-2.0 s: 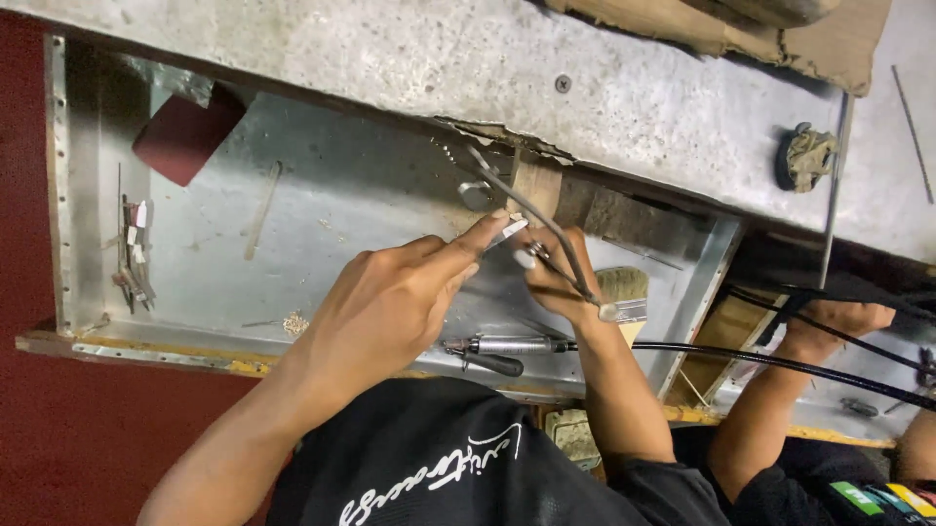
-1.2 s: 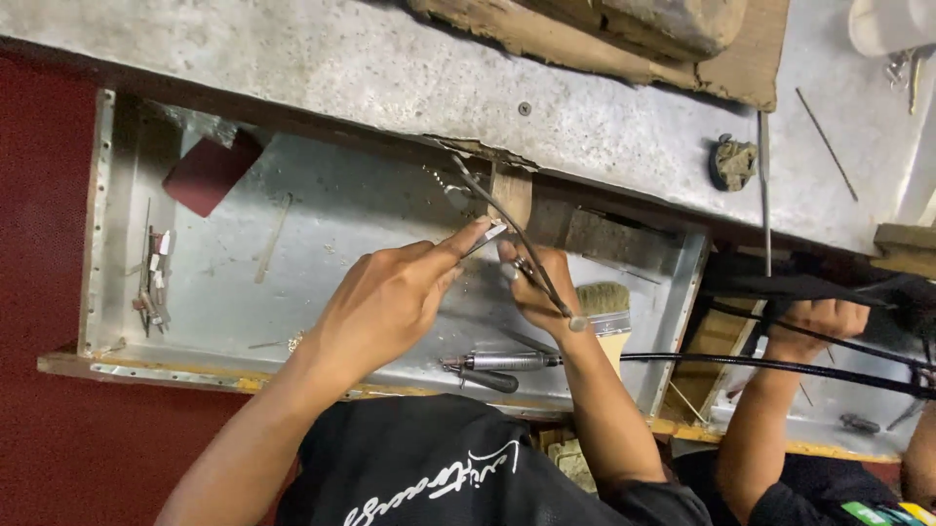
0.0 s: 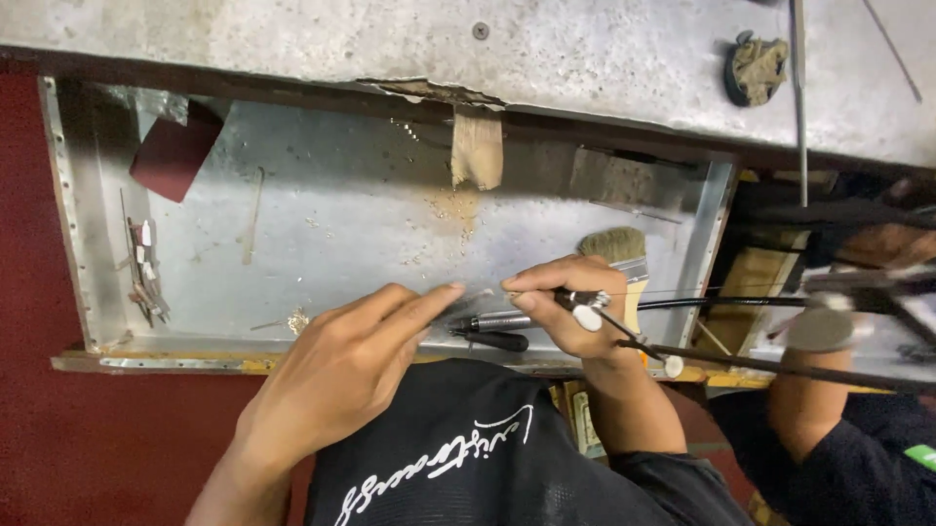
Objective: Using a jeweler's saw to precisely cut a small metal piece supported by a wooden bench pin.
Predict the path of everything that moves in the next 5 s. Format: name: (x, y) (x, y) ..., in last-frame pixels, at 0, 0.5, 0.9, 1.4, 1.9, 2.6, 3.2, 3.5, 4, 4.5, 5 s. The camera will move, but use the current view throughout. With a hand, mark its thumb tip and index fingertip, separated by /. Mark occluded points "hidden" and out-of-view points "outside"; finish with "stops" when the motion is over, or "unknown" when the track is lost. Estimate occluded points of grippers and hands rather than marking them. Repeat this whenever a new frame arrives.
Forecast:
jeweler's saw: (717, 343) (716, 370) (723, 339) (719, 343) (716, 343) (713, 341) (703, 316) (708, 360) (709, 373) (701, 372) (688, 374)
pliers with red and black handles: (443, 311) (449, 306) (443, 320) (448, 336) (451, 337) (450, 355) (479, 358) (448, 336) (450, 342) (441, 341) (429, 339)
small gold metal piece: hidden hidden (508, 335) (502, 336) (501, 337) hidden hidden (502, 314) (495, 320) (487, 326) (479, 332)
left hand: (417, 335)/(458, 283) (492, 322)/(477, 273) (481, 333)/(472, 285) (492, 343)/(475, 300) (492, 347)/(477, 304) (483, 348)/(469, 320) (496, 361)/(482, 326) (483, 335)/(443, 307) (485, 342)/(449, 315) (478, 343)/(443, 313) (467, 342)/(432, 310)
right hand: (513, 297)/(507, 287) (501, 330)/(500, 316) (517, 328)/(514, 318) (509, 332)/(503, 319) (507, 334)/(500, 321) (505, 333)/(494, 323) (501, 319)/(496, 325) (509, 318)/(503, 304) (503, 326)/(495, 316) (498, 330)/(493, 320) (486, 336)/(489, 325)

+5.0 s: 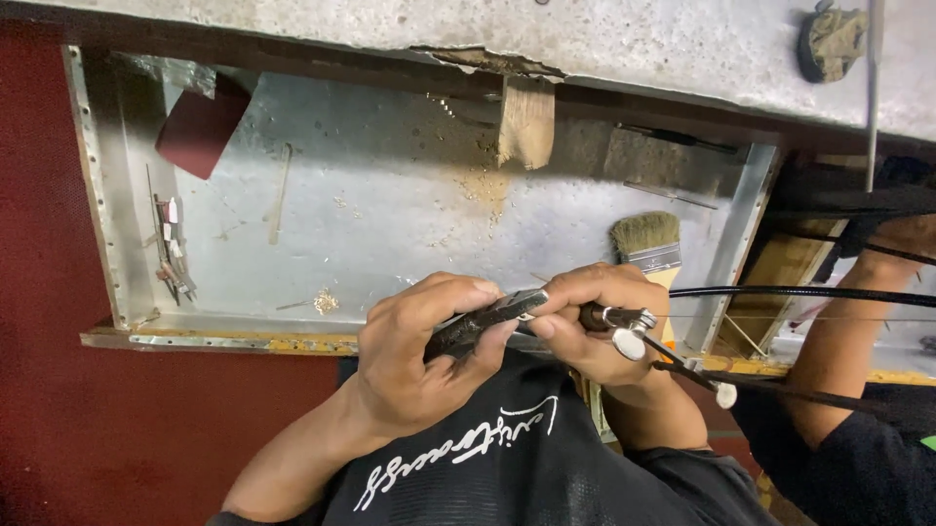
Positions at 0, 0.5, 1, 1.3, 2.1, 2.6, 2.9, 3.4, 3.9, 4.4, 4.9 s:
jeweler's saw: (753, 362) (769, 366) (772, 336) (756, 333) (869, 192) (846, 183) (780, 265) (560, 167) (573, 160) stops
pliers with red and black handles: (477, 321) (498, 323) (484, 297) (486, 297) (476, 269) (473, 265) (469, 216) (481, 190) (488, 189) stops
small gold metal piece: (526, 316) (545, 317) (554, 275) (557, 267) (532, 229) (527, 218) (507, 159) stops
left hand: (513, 325)/(482, 291) (530, 326)/(504, 294) (477, 309)/(511, 258) (470, 311)/(511, 260) (475, 287)/(491, 234) (476, 282)/(488, 221) (469, 245)/(475, 167) (472, 239)/(481, 158) (470, 245)/(482, 157) stops
right hand: (532, 320)/(534, 308) (550, 321)/(543, 307) (564, 279)/(563, 266) (572, 270)/(569, 255) (758, 178)/(713, 166) (749, 179)/(710, 170) (660, 221)/(647, 200) (509, 197)/(511, 197) (517, 192)/(529, 216) (509, 196)/(501, 182) (511, 191)/(502, 179)

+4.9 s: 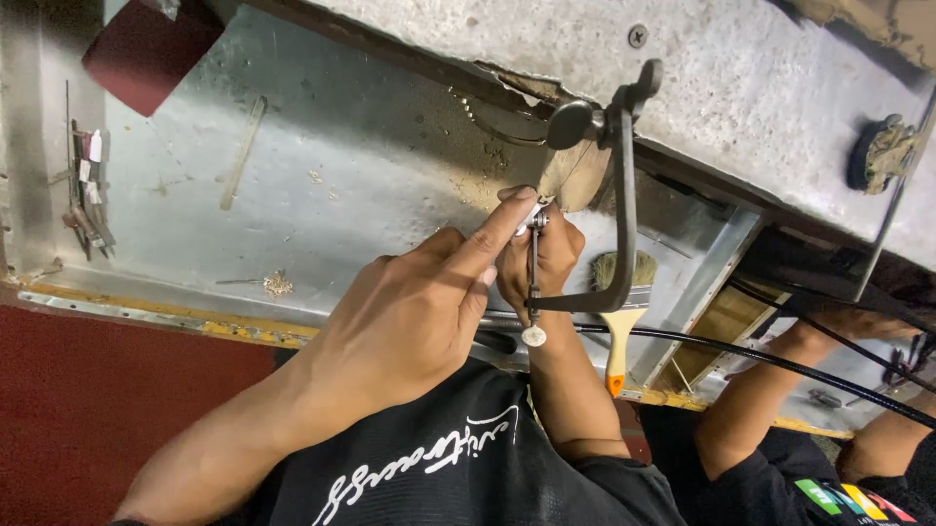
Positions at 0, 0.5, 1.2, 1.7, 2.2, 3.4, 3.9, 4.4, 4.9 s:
jeweler's saw: (597, 207) (574, 229) (579, 220) (549, 242) (551, 231) (541, 238) (554, 234) (543, 229) (556, 243)
pliers with red and black handles: (519, 228) (517, 222) (517, 224) (517, 220) (520, 216) (494, 238) (512, 231) (516, 223) (519, 223)
left hand: (483, 286)/(522, 195) (483, 278)/(522, 191) (475, 282)/(521, 192) (477, 280)/(521, 193) (478, 276)/(524, 190) (469, 274)/(524, 189) (470, 277)/(521, 200) (480, 268)/(522, 193) (478, 265)/(526, 190)
right hand: (526, 221)/(513, 199) (514, 234)/(514, 234) (531, 221)/(536, 246) (522, 235)/(523, 251) (530, 232)/(529, 240) (522, 237)/(526, 257) (514, 250)/(508, 260) (520, 253)/(513, 242) (516, 235)/(519, 253)

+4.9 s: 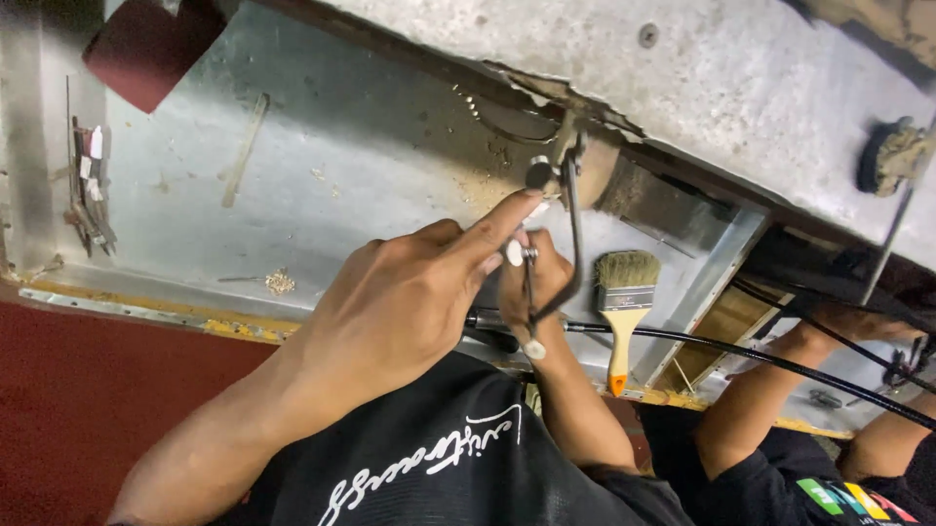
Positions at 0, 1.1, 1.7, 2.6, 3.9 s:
jeweler's saw: (559, 241) (584, 235) (576, 232) (552, 222) (582, 267)
pliers with red and black handles: (521, 222) (514, 248) (530, 247) (519, 235) (527, 247)
left hand: (480, 264)/(528, 188) (491, 268)/(532, 212) (493, 274)/(543, 211) (468, 273)/(523, 204) (478, 290)/(528, 216)
right hand: (518, 233)/(521, 251) (526, 245)/(522, 257) (521, 250)/(517, 256) (529, 226)/(520, 231) (531, 268)/(517, 263)

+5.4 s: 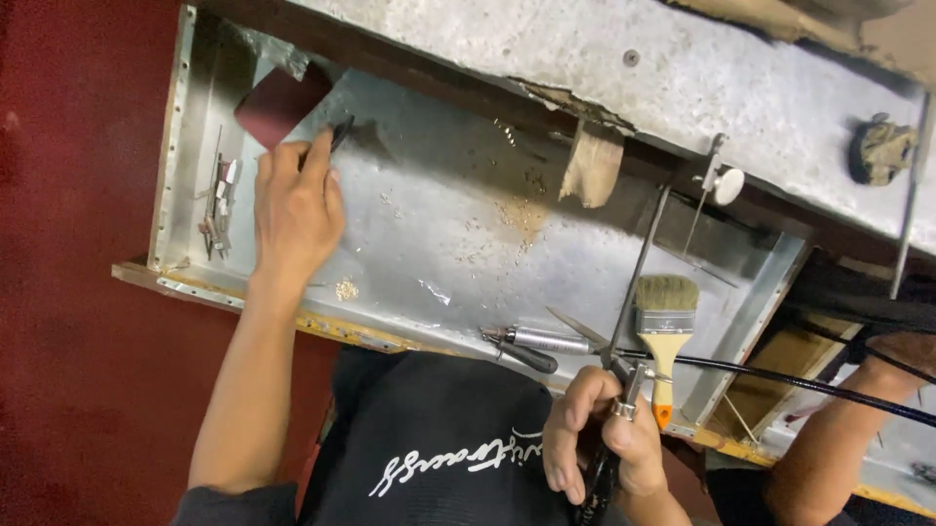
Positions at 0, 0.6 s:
pliers with red and black handles: (336, 137) (309, 154)
left hand: (331, 173)/(327, 131) (429, 210)/(458, 223)
right hand: (612, 419)/(573, 423) (576, 284)/(589, 247)

